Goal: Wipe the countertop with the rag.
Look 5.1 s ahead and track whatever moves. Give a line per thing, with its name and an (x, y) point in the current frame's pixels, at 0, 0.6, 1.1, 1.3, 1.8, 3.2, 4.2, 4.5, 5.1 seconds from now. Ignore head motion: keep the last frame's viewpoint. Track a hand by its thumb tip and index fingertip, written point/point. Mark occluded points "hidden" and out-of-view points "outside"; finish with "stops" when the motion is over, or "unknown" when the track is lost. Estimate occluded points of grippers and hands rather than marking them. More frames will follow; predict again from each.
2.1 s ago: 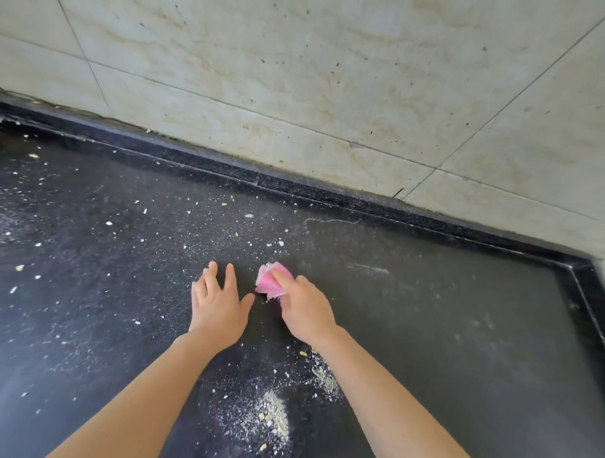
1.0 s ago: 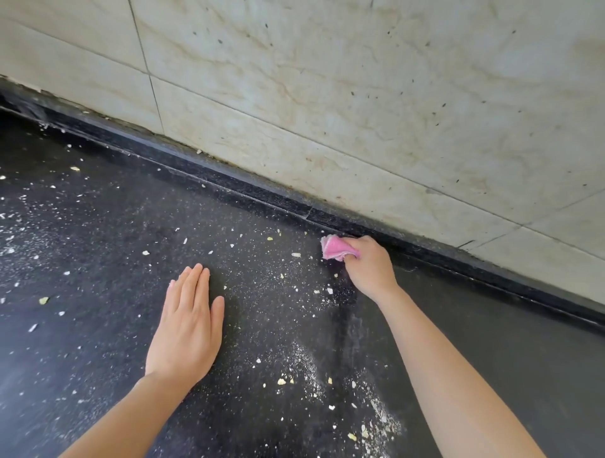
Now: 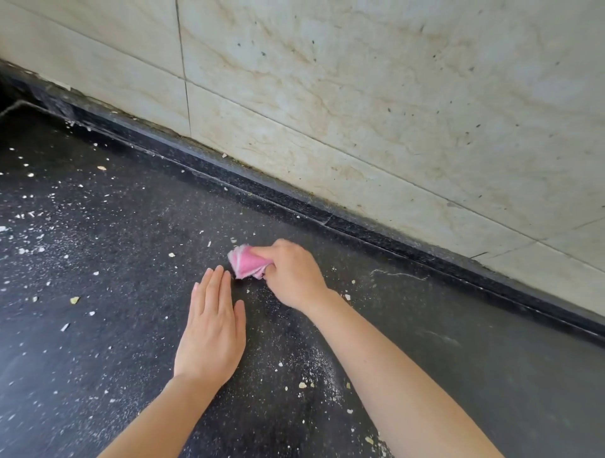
pink rag: (249, 263) (314, 282) (390, 285) (311, 319) (309, 255) (433, 395) (338, 442) outside outside
left hand: (237, 303)/(221, 277) (228, 303)/(217, 273) (218, 303)/(216, 270) (217, 305)/(216, 269) (214, 303)/(217, 263) outside/(135, 426) outside/(137, 416) outside/(145, 411) outside/(135, 421)
right hand: (269, 265)/(244, 250) (327, 297)/(312, 268) (402, 304)/(391, 284) (323, 337)/(309, 308) (320, 272)/(314, 244) (446, 429)/(437, 386) outside/(347, 425) outside/(369, 450) outside

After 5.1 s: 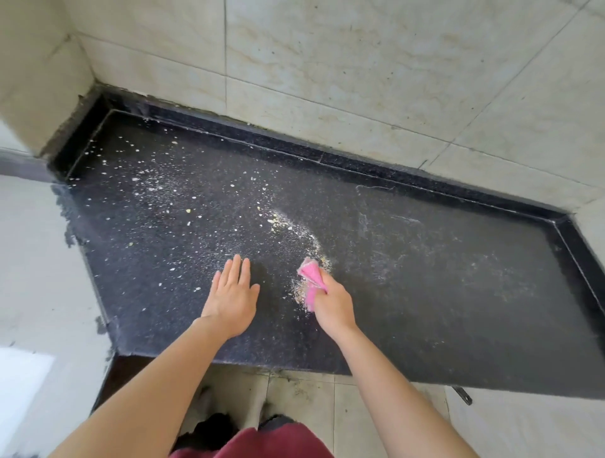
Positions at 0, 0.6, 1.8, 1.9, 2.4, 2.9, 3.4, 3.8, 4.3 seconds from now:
pink rag: (312, 279) (126, 356) outside outside outside outside outside outside outside
left hand: (254, 281)/(243, 255) outside outside outside outside outside outside outside outside
right hand: (318, 294)/(305, 266) (141, 360)/(97, 353) outside outside outside outside outside outside (12, 451)/outside

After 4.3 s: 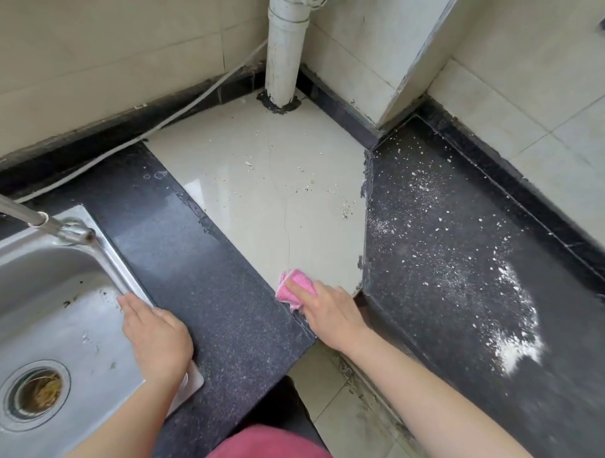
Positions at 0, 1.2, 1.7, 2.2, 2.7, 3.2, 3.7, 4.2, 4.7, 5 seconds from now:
pink rag: (295, 288) (197, 194) (211, 164) (148, 159) (172, 152) (302, 146) (239, 180) (266, 176) (366, 198) (313, 192)
left hand: (154, 313)/(128, 297) (92, 265)/(102, 267) (86, 256)/(89, 263) (86, 255)/(88, 264) (85, 256)/(87, 266) (85, 253)/(86, 264) (85, 254)/(82, 266) (83, 253)/(80, 266) (91, 253)/(75, 265) (174, 229)/(135, 229)
right hand: (302, 302)/(290, 278) (207, 205)/(194, 184) (213, 170)/(205, 154) (159, 166)/(141, 148) (178, 162)/(173, 145) (303, 155)/(307, 142) (243, 190)/(233, 172) (271, 185)/(259, 172) (368, 207)/(361, 192) (315, 203)/(302, 191)

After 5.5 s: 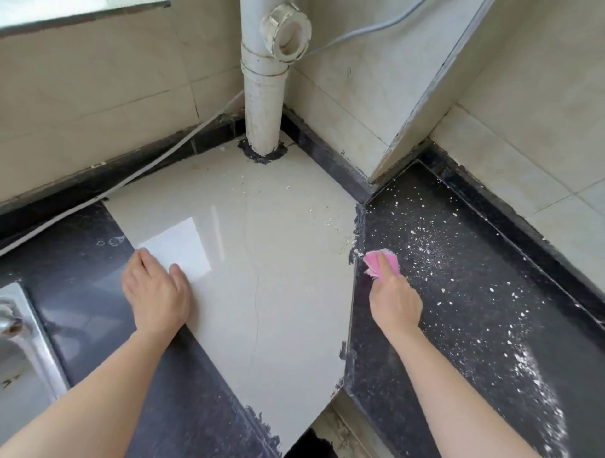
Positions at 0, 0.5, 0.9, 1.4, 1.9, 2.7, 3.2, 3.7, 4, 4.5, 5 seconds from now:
pink rag: (381, 263) (158, 224) (212, 166) (217, 175) (244, 174) (223, 165) (278, 155) (338, 211) (253, 192) (372, 243) (341, 214)
left hand: (172, 269)/(142, 253) (117, 213)/(108, 201) (120, 207)/(107, 193) (123, 206)/(106, 193) (122, 209)/(104, 193) (119, 210)/(104, 193) (165, 198)/(157, 188) (250, 207)/(246, 197) (240, 209)/(238, 191) stops
right hand: (382, 279)/(379, 256) (170, 237)/(156, 217) (222, 171)/(210, 156) (223, 163)/(209, 173) (249, 164)/(237, 172) (233, 166)/(219, 159) (288, 152)/(275, 154) (346, 196)/(338, 210) (260, 194)/(241, 183) (373, 234)/(359, 238) (352, 224)/(337, 203)

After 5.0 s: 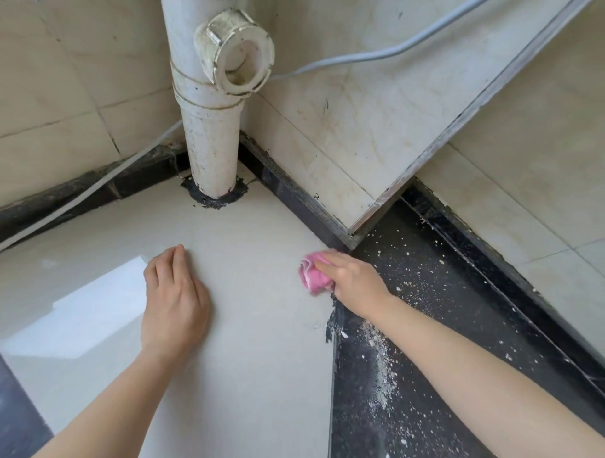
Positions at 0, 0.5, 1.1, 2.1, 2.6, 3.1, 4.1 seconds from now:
pink rag: (317, 273) (283, 244) (318, 277) (349, 345) (382, 397) outside (357, 315)
left hand: (187, 280)/(178, 251) (189, 275)/(178, 251) (190, 274)/(179, 249) (193, 283)/(185, 257) (283, 330)/(277, 305) (274, 348)/(278, 310) (290, 357)/(271, 317)
right hand: (329, 286)/(311, 259) (299, 250)/(287, 225) (331, 277)/(314, 261) (360, 342)/(341, 337) (391, 386)/(372, 396) (379, 437)/(355, 455) (360, 305)/(347, 308)

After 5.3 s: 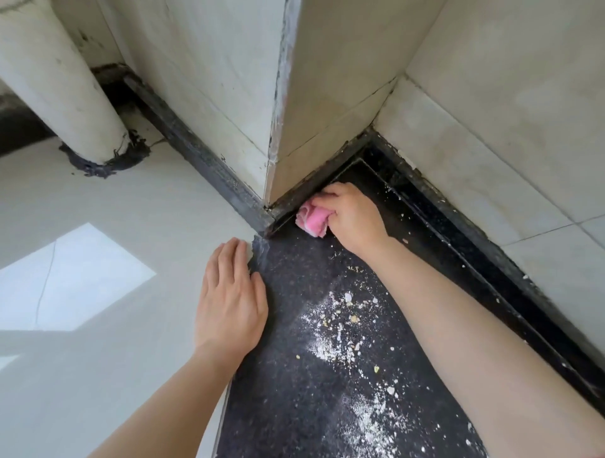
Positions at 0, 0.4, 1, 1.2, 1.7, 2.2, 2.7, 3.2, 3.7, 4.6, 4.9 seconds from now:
pink rag: (315, 217) (326, 205) (356, 243) (381, 255) (389, 221) (351, 184) (435, 278) (376, 222) (420, 349) (358, 318) (300, 274)
right hand: (321, 212)/(310, 207) (336, 196)/(325, 200) (361, 233)/(359, 245) (409, 249)/(388, 258) (413, 232)/(390, 215) (371, 186)/(353, 166) (467, 291)/(432, 276) (396, 233)/(370, 215) (433, 348)/(410, 351) (367, 313)/(373, 337) (322, 283)/(294, 262)

